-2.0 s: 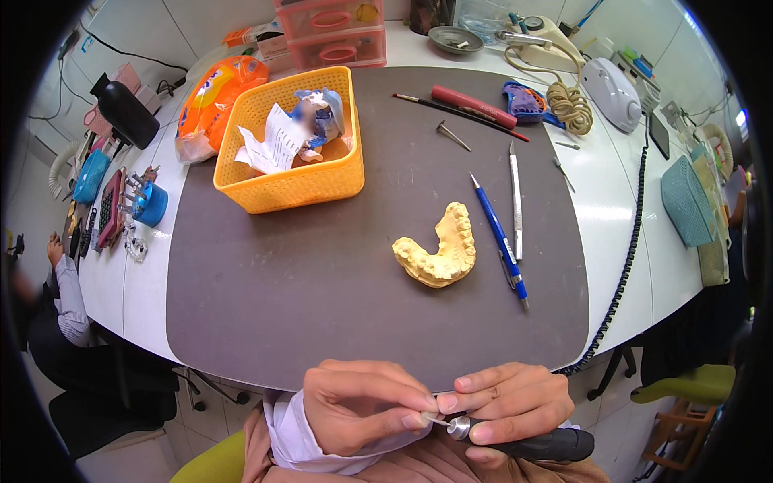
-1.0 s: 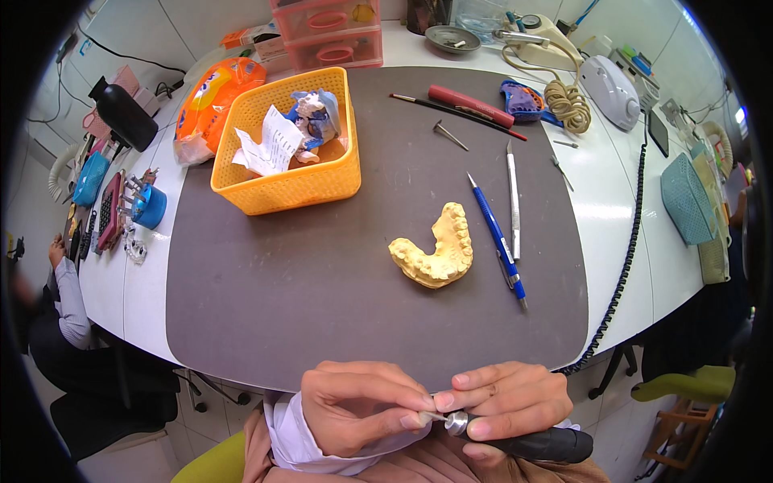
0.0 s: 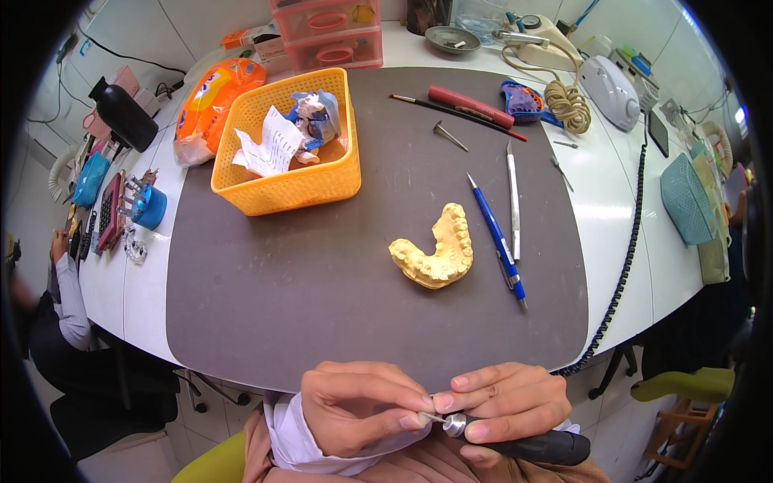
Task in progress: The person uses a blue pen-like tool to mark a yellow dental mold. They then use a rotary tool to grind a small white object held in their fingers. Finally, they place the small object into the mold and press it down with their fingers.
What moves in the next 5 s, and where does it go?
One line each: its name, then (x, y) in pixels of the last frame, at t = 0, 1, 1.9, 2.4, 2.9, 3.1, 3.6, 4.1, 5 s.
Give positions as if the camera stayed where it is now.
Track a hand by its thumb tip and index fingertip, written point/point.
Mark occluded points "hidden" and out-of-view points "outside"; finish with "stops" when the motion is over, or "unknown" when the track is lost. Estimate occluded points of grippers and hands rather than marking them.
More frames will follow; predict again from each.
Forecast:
black rotary handpiece: (529, 446) (529, 447) (556, 436) (644, 328) (572, 286) (569, 284) (575, 282) stops
small white tooth crown: (424, 417) (427, 417) (428, 415) (434, 386) (422, 380) (387, 356) hidden hidden (396, 342)
left hand: (415, 420)/(423, 402) (416, 420)/(425, 401) (416, 418)/(427, 396) (415, 394)/(431, 375) (409, 385)/(420, 370) (375, 356)/(374, 341) (352, 314)/(351, 312) (341, 353)/(345, 340) (379, 348)/(394, 339)
right hand: (450, 449)/(469, 428) (450, 452)/(468, 430) (531, 440)/(562, 394) (600, 254)/(613, 240) (583, 234)/(575, 218) (584, 232)/(569, 211) (590, 236)/(606, 189) (603, 240)/(616, 205) (428, 361)/(426, 326)

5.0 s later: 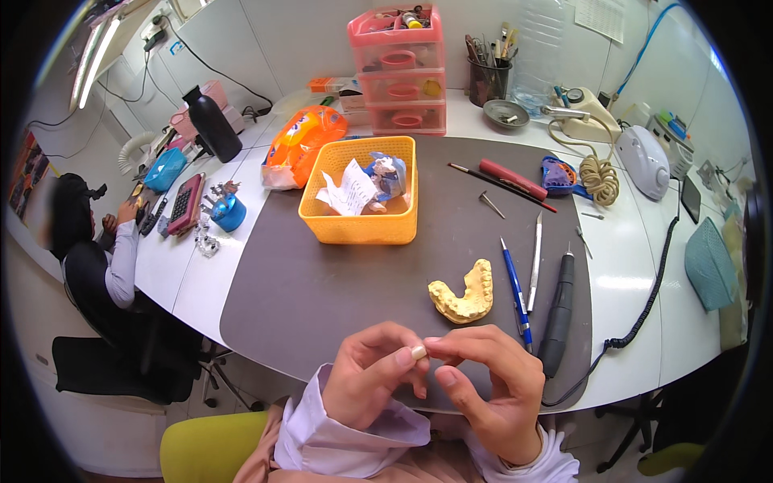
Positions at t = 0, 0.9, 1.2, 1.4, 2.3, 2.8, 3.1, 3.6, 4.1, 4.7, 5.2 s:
small white tooth crown: (418, 353) hidden hidden hidden hidden hidden hidden (480, 302) stops
left hand: (404, 354)/(417, 350) (312, 478)/(310, 441) (168, 456)/(154, 448) (460, 335)/(467, 277) (475, 334)/(463, 307) (476, 335)/(466, 307) (476, 336)/(464, 309) (473, 331)/(461, 306) (474, 335)/(460, 309) (472, 341)/(460, 308) (476, 343)/(463, 314)
right hand: (439, 371)/(441, 340) (589, 419)/(602, 397) (670, 348)/(687, 326) (554, 318)/(555, 301) (498, 313)/(497, 297) (494, 316)/(489, 298) (499, 314)/(493, 300) (498, 316)/(491, 283) (498, 324)/(493, 289) (501, 318)/(499, 298) (497, 324)/(492, 284)

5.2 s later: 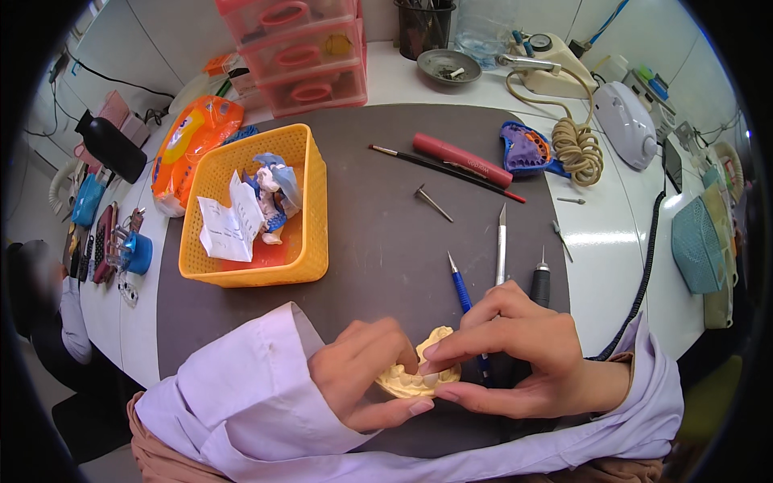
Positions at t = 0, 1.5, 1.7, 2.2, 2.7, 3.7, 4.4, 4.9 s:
yellow dental mold: (417, 374) (410, 368) (411, 366) (437, 357) (438, 370) (388, 358) stops
small white tooth crown: (429, 378) (422, 360) (422, 357) (427, 348) (424, 342) (414, 357) hidden hidden
left hand: (426, 402)/(407, 366) (418, 395)/(401, 366) (417, 394)/(405, 364) (414, 366)/(418, 305) (405, 353)/(430, 318) (402, 362)/(439, 309) (402, 372)/(438, 319) (402, 368)/(436, 323)
right hand: (449, 391)/(438, 354) (451, 384)/(447, 344) (450, 382)/(451, 342) (451, 388)/(459, 337) (456, 408)/(474, 337) (455, 392)/(453, 372) (460, 405)/(452, 404) (458, 406)/(452, 405)

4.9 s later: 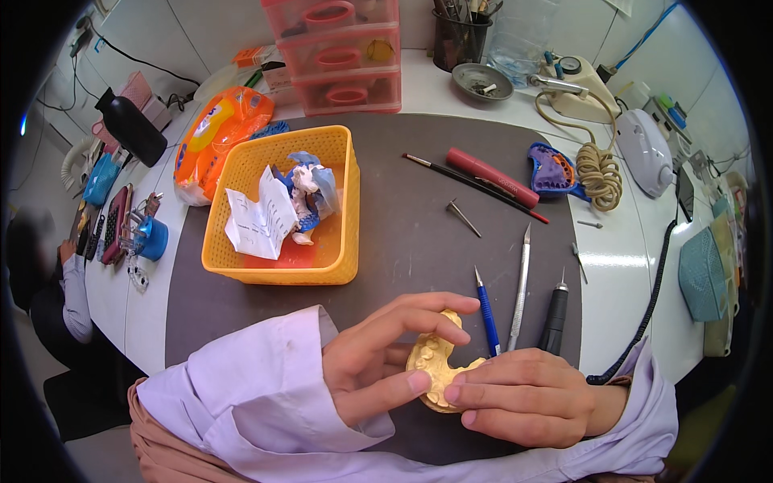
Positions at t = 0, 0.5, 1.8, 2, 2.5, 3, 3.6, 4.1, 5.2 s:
yellow dental mold: (437, 368) (448, 375) (458, 363) stops
small white tooth crown: hidden (442, 368) (456, 353) stops
left hand: (428, 377)/(462, 335) (426, 360)/(440, 339) (418, 371)/(447, 341) (420, 370)/(450, 338) stops
right hand: (475, 416)/(471, 414) (474, 400)/(489, 371) (485, 385)/(496, 343) unknown

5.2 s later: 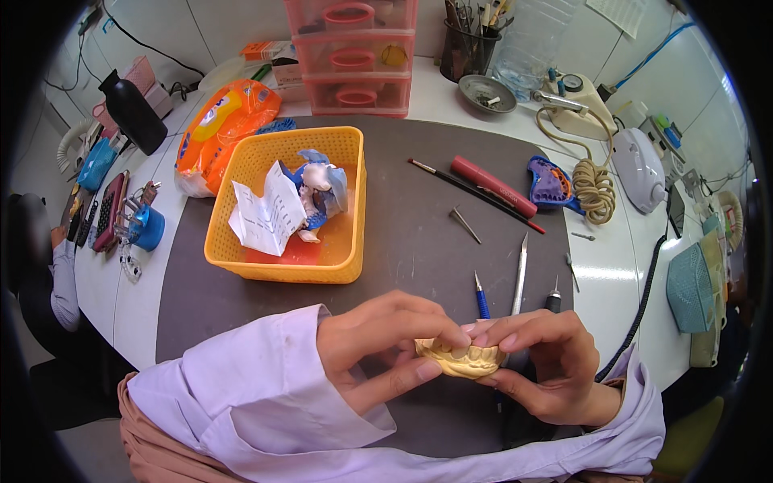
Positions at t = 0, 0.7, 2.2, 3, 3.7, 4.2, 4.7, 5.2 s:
yellow dental mold: (460, 362) (461, 364) (448, 347) (455, 355) (462, 349) (466, 359) (432, 352) (457, 364)
small white tooth crown: (459, 353) (459, 355) (460, 347) (459, 346) (461, 356) (462, 377) (466, 371) (469, 365)
left hand: (429, 369)/(455, 342) (427, 374)/(463, 341) (424, 370)/(439, 323) (429, 366)/(452, 334) (424, 380)/(455, 347) (422, 410)/(455, 381) (441, 421)/(457, 396) (424, 387)/(439, 331)

